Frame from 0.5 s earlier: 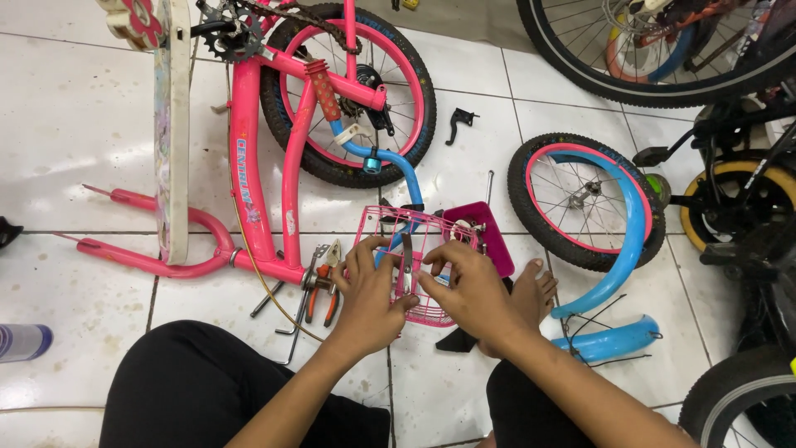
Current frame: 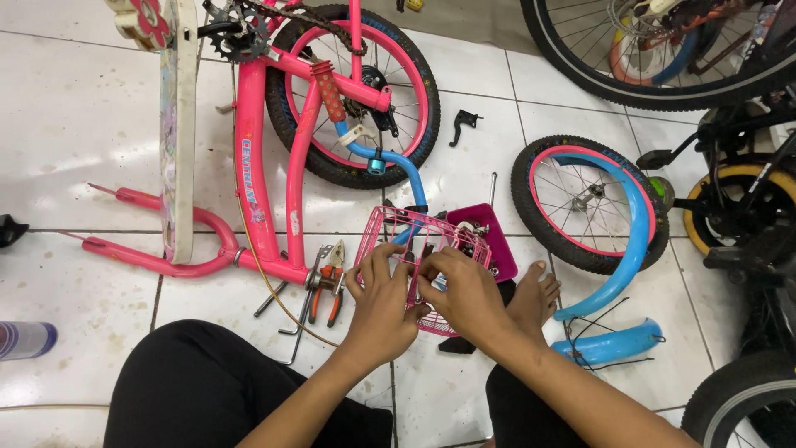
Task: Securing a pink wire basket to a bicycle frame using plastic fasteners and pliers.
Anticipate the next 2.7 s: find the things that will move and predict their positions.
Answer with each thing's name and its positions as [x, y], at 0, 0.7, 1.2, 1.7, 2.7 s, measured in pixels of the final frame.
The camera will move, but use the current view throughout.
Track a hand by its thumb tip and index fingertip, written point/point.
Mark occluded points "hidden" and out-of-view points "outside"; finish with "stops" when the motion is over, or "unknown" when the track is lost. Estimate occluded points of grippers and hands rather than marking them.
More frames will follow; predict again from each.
pink wire basket: [425, 265] [425, 265] [425, 266] [424, 268] [389, 215]
curved metal bracket strip: [423, 264] [427, 262] [428, 263] [426, 259] [512, 197]
left hand: [430, 308]/[416, 277] [423, 295]/[415, 276] [424, 296]/[415, 272] [434, 303]/[416, 272] [356, 243]/[351, 250]
right hand: [416, 282]/[423, 279] [422, 279]/[439, 256] [416, 279]/[424, 259] [426, 268]/[424, 255] [490, 202]/[495, 200]

